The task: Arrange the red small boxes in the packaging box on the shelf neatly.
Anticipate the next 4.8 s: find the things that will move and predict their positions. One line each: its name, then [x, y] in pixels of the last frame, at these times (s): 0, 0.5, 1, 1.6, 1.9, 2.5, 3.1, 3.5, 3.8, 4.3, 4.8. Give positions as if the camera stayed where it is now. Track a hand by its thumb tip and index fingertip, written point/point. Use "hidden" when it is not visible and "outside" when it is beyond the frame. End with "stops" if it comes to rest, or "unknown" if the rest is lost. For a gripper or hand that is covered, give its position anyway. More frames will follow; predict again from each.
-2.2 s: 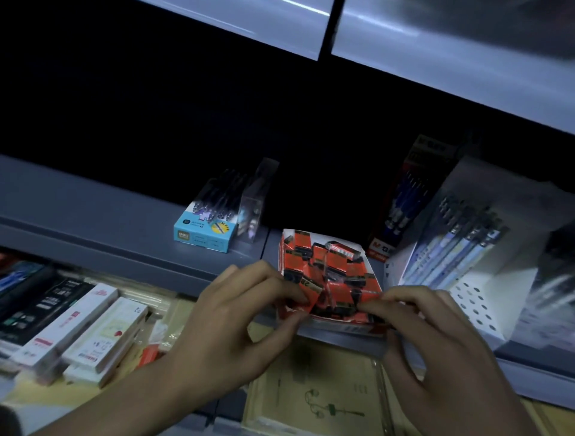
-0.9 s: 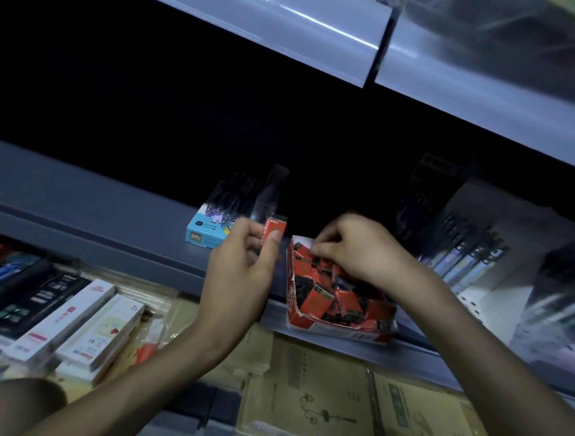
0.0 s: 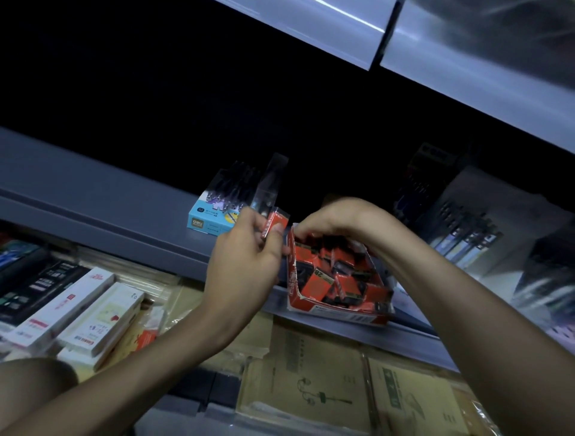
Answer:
small red box with black ends: [276, 223] [276, 226] [280, 230] [278, 226] [278, 225] [293, 219] [310, 226] [306, 226] [304, 227] [299, 231] [298, 234]
left hand: [280, 219]/[273, 235] [281, 222]/[273, 237] [284, 226]/[276, 240] [280, 223]/[275, 237] [280, 224]/[275, 238] [292, 220]/[294, 229] [297, 245]/[302, 240] [307, 247]/[299, 253] [305, 244]/[298, 254] [295, 240]/[286, 262] [292, 240]/[288, 257]
right hand: [301, 240]/[315, 249] [300, 235]/[317, 250] [308, 238]/[323, 247] [304, 229]/[317, 244] [297, 229]/[319, 238] [314, 212]/[317, 212] [313, 212]/[309, 207] [300, 219]/[304, 209] [302, 219]/[302, 211] [304, 229]/[301, 227] [304, 234]/[297, 223]

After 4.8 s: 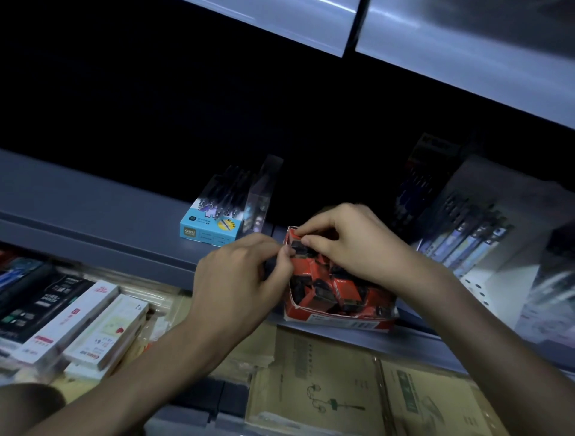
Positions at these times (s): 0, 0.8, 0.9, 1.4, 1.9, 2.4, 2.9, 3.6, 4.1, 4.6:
left hand: [286, 245]/[284, 263] [283, 253]/[290, 264] [283, 254]/[290, 265] [283, 253]/[293, 260] [269, 244]/[278, 264] [272, 249]/[281, 267] [273, 251]/[279, 267] [274, 244]/[280, 263] [292, 250]/[299, 245] [291, 248]/[295, 249]
right hand: [300, 238]/[292, 226] [309, 229]/[301, 209] [308, 228]/[297, 206] [300, 250]/[295, 230] [307, 249]/[296, 251] [293, 271]/[299, 275] [319, 237]/[306, 239] [303, 237]/[308, 241] [318, 256]/[312, 232] [335, 241]/[332, 233]

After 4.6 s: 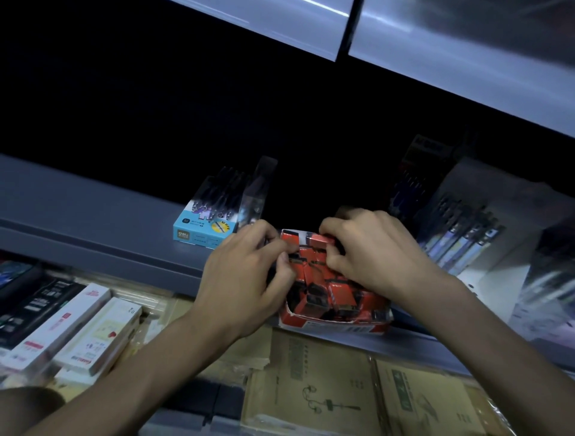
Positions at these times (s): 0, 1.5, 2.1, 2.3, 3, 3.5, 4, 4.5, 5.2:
small red box with black ends: hidden hidden hidden hidden hidden hidden [309, 249] [307, 249] [336, 236]
left hand: [286, 250]/[290, 251] [286, 257]/[294, 244] stops
right hand: [330, 242]/[327, 234] [326, 262]/[313, 238] [324, 261]/[304, 241] [327, 268]/[314, 239] [321, 270]/[322, 259] [315, 249]/[319, 256] [306, 253]/[321, 246] [308, 241]/[314, 243] [338, 230]/[343, 220]

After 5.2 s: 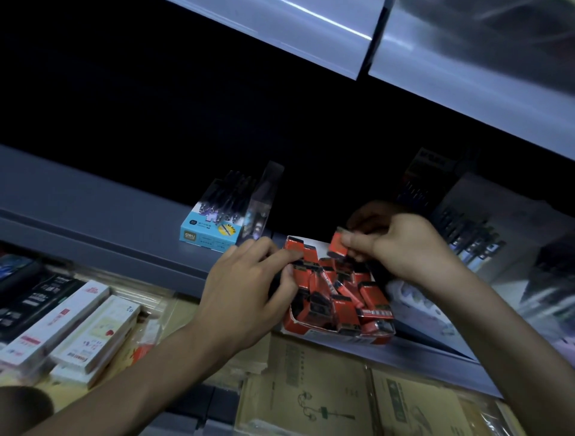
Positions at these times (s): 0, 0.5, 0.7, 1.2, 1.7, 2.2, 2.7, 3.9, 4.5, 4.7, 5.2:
small red box with black ends: [340, 244] [318, 250] [316, 252] [310, 249] stops
left hand: [288, 263]/[298, 250] [289, 262]/[299, 251] [291, 262]/[300, 253] [299, 251]/[308, 245] [308, 255]/[316, 249] [307, 254]/[320, 249] [303, 250]/[318, 249] [303, 250]/[318, 249] [303, 249]/[317, 249] [303, 247]/[316, 249] [303, 247]/[312, 254]
right hand: [342, 237]/[347, 229] [322, 255]/[329, 249] [324, 263]/[327, 256] [333, 250]/[326, 261] [345, 256]/[335, 257] [320, 252]/[323, 265] [336, 269]/[332, 271] [337, 265]/[328, 247] [343, 276]/[327, 230] [346, 275]/[326, 239] [339, 264]/[331, 243]

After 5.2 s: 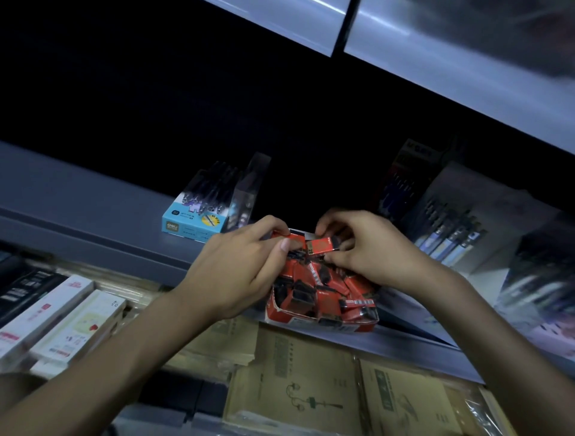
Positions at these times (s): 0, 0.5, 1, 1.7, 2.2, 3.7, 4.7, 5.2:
small red box with black ends: [322, 245] [316, 246] stops
small red box with black ends: hidden hidden hidden [344, 265] [341, 264] [328, 247] [331, 254] [329, 254]
left hand: [287, 237]/[297, 245] [285, 237]/[301, 240] [288, 237]/[301, 241] [288, 237]/[299, 241] [286, 236]/[298, 242] [287, 235]/[294, 244] [287, 245]/[295, 242] [293, 251]/[298, 240]
right hand: [325, 255]/[317, 234] [325, 241]/[306, 234] [315, 248]/[316, 244] [363, 230]/[345, 227] [345, 265]/[345, 258] [331, 239]/[329, 235] [340, 248]/[333, 247] [332, 250]/[324, 250]

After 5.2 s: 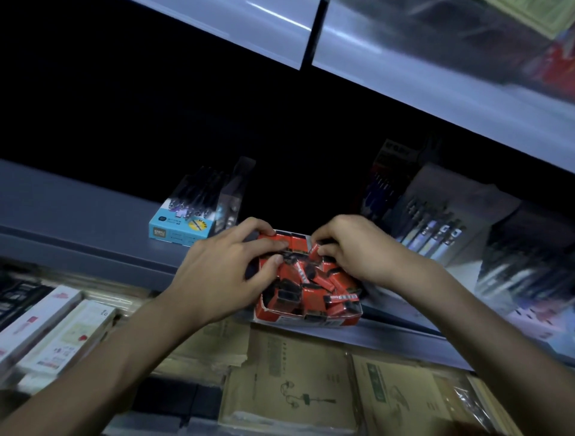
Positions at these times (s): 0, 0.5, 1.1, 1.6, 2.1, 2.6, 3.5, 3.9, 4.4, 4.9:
small red box with black ends: [315, 253] [314, 253] [316, 255] [316, 250] [318, 258] [327, 253] [314, 256] [317, 255] [317, 257] [316, 251]
left hand: [278, 251]/[284, 240] [266, 254]/[282, 241] [267, 254]/[283, 241] [268, 254]/[284, 241] [269, 245]/[286, 240] [267, 243]/[286, 238] [268, 243]/[286, 239] [269, 244]/[285, 237] [281, 281]/[287, 256] [287, 311]/[282, 277]
right hand: [318, 249]/[310, 249] [325, 238]/[324, 244] [319, 248]/[317, 248] [310, 251]/[310, 240] [339, 237]/[326, 237] [331, 253]/[333, 239] [340, 253]/[316, 248] [355, 248]/[320, 245] [345, 281]/[343, 268] [316, 239]/[317, 239]

